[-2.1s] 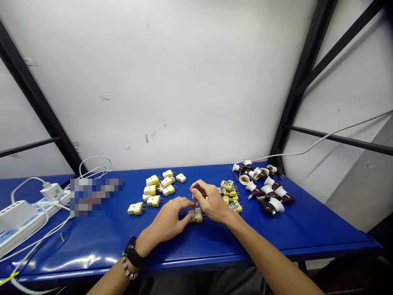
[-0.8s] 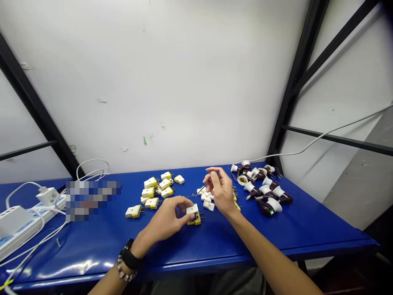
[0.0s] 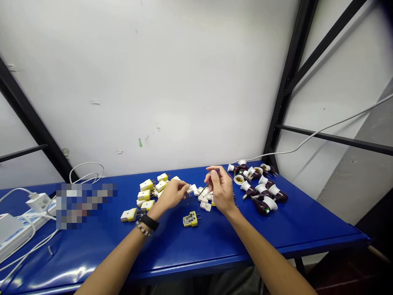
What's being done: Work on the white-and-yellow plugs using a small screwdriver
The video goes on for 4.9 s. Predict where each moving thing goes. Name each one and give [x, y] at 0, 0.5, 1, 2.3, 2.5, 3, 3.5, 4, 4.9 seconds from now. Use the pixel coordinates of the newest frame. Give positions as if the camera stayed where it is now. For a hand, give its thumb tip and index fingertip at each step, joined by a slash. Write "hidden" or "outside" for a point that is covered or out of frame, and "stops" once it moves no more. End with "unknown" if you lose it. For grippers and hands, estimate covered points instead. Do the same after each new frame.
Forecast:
small screwdriver with dark purple handle: [209, 183] [199, 199] hidden [204, 203] [204, 202] [206, 199] [204, 202] [202, 203] [201, 205]
white-and-yellow plug: [190, 220] [190, 220] [222, 195] hidden hidden hidden hidden hidden hidden
white-and-yellow plug: [147, 205] [147, 205] [148, 205] [200, 225] stops
white plug cover: [146, 204] hidden hidden [199, 223] stops
left hand: [191, 184]/[191, 194] [165, 189]/[168, 187] [146, 210]/[153, 201] [195, 232]/[202, 221] [192, 232]/[199, 220] [201, 214]/[205, 220] [201, 215]/[199, 221] [203, 214]/[202, 219] [203, 214]/[206, 219]
right hand: [212, 170]/[207, 171] [189, 205]/[194, 206] [218, 197]/[221, 193] [197, 198]/[199, 210] [198, 195]/[200, 209] [193, 198]/[195, 197] [194, 195]/[192, 195] [196, 192]/[193, 194] [198, 193]/[189, 190]

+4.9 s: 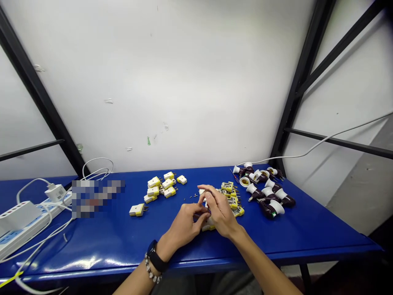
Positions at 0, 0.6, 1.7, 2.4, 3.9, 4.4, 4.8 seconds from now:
small screwdriver with dark purple handle: [208, 204] [211, 202] [216, 223] stops
white plug cover: [206, 221] [206, 221] [204, 222] [191, 203] [192, 203] [192, 202] [190, 200]
left hand: [209, 214]/[212, 219] [210, 226]/[206, 212] [202, 228]/[207, 221] [193, 197]/[188, 209] [189, 205]/[192, 202] [188, 204]/[192, 199] [186, 200]/[190, 197]
right hand: [205, 192]/[196, 189] [207, 192]/[201, 195] [206, 230]/[207, 222] stops

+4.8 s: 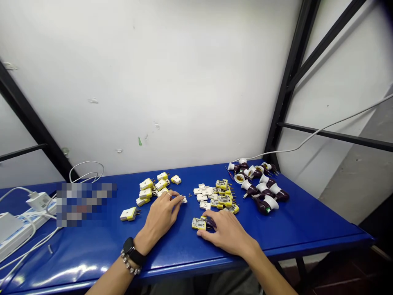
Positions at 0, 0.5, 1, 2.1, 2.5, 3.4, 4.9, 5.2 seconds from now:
small screwdriver with dark purple handle: [210, 222] [211, 223] [210, 222] [210, 223] [210, 222] [209, 223] [223, 212] [244, 197]
white-and-yellow plug: [199, 224] [200, 223] [199, 223] [199, 224] [199, 224] [198, 224] [209, 210] [232, 195]
white plug cover: [184, 200] [187, 204] [184, 209] [186, 198] [183, 196] [186, 201] [203, 195] [203, 196]
left hand: [180, 201]/[184, 197] [184, 208]/[187, 203] [182, 207]/[183, 211] [185, 199]/[187, 200] [183, 195]/[184, 197] [183, 204]/[186, 200] [200, 196]/[203, 193] [200, 200]/[204, 192]
right hand: [200, 231]/[203, 218] [200, 231]/[203, 218] [199, 232]/[203, 219] [200, 232]/[203, 219] [199, 232]/[203, 219] [199, 232]/[203, 218] [208, 216]/[211, 205] [232, 195]/[237, 195]

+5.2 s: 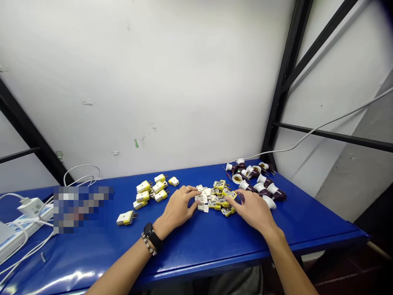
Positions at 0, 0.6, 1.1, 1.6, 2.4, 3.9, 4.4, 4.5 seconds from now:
small screwdriver with dark purple handle: [241, 197] [245, 194] [225, 202] [209, 208] [202, 204] [202, 203] stops
white-and-yellow plug: [125, 218] [126, 217] [173, 230] [197, 228] [198, 230] hidden [201, 227] [201, 226]
white plug cover: [124, 216] [124, 215] [172, 228] [196, 226] [196, 230] hidden hidden hidden
left hand: [198, 202]/[202, 194] [137, 215]/[136, 201] [172, 234]/[177, 224] [196, 233]/[200, 222] [196, 218]/[202, 222] unknown
right hand: [229, 196]/[235, 196] [234, 189]/[235, 192] [220, 196]/[215, 196] [205, 202]/[202, 207] [194, 201]/[193, 200] [197, 197]/[190, 198] [198, 197]/[191, 192] [196, 198]/[192, 191]

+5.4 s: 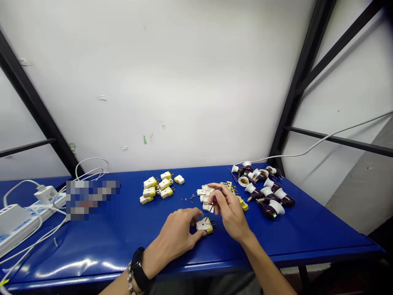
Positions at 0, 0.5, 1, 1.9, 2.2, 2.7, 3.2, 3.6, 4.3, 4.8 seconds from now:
small screwdriver with dark purple handle: [214, 202] [216, 221] [216, 221] [215, 220] [215, 220] [241, 196] [241, 202] [242, 206] [234, 202] [210, 204]
white-and-yellow plug: [204, 226] [204, 225] [203, 227] [201, 226] [202, 226] [231, 199] hidden hidden hidden hidden
white-and-yellow plug: [165, 184] [165, 184] [165, 184] [165, 184] [165, 184] [165, 184] [165, 184] [165, 184] [164, 184] [193, 225]
white plug cover: [203, 224] [202, 224] [199, 218] [190, 203] [186, 196] [208, 196] hidden hidden hidden hidden
left hand: [204, 233]/[204, 221] [201, 228]/[206, 222] [197, 218]/[200, 217] [184, 206]/[185, 205] [183, 200]/[184, 201] [206, 199]/[209, 199] [182, 214]/[178, 195] [184, 207]/[184, 190] [169, 192]/[166, 192] [191, 230]/[195, 218]
right hand: [216, 189]/[207, 186] [207, 232]/[208, 221] [205, 236]/[206, 221] [205, 236]/[207, 221] [205, 236]/[207, 221] [230, 197]/[234, 192] [225, 198]/[227, 193] [231, 191]/[225, 192] [231, 190]/[224, 191] [209, 195]/[205, 195]

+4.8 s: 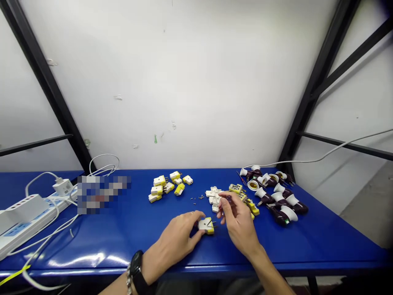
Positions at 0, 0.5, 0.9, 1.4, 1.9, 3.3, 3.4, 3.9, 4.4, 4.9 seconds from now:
small screwdriver with dark purple handle: [223, 206] [215, 205] [217, 203] [214, 202] [215, 203] [215, 203] [213, 203] [211, 205] [210, 204] [220, 201]
left hand: [201, 231]/[205, 219] [206, 227]/[211, 220] [212, 213]/[217, 219] [211, 212]/[211, 218] [210, 214]/[211, 220] [215, 216]/[214, 217] [215, 217]/[214, 215] [213, 216]/[212, 214] [213, 216]/[214, 219] [211, 229]/[214, 210]
right hand: [222, 197]/[217, 197] [211, 203]/[205, 202] [211, 199]/[206, 195] [209, 195]/[204, 189] [207, 199]/[203, 190] [206, 200]/[203, 190] [206, 200]/[203, 194] [210, 197]/[203, 194] [212, 197]/[203, 196] [218, 193]/[212, 191]

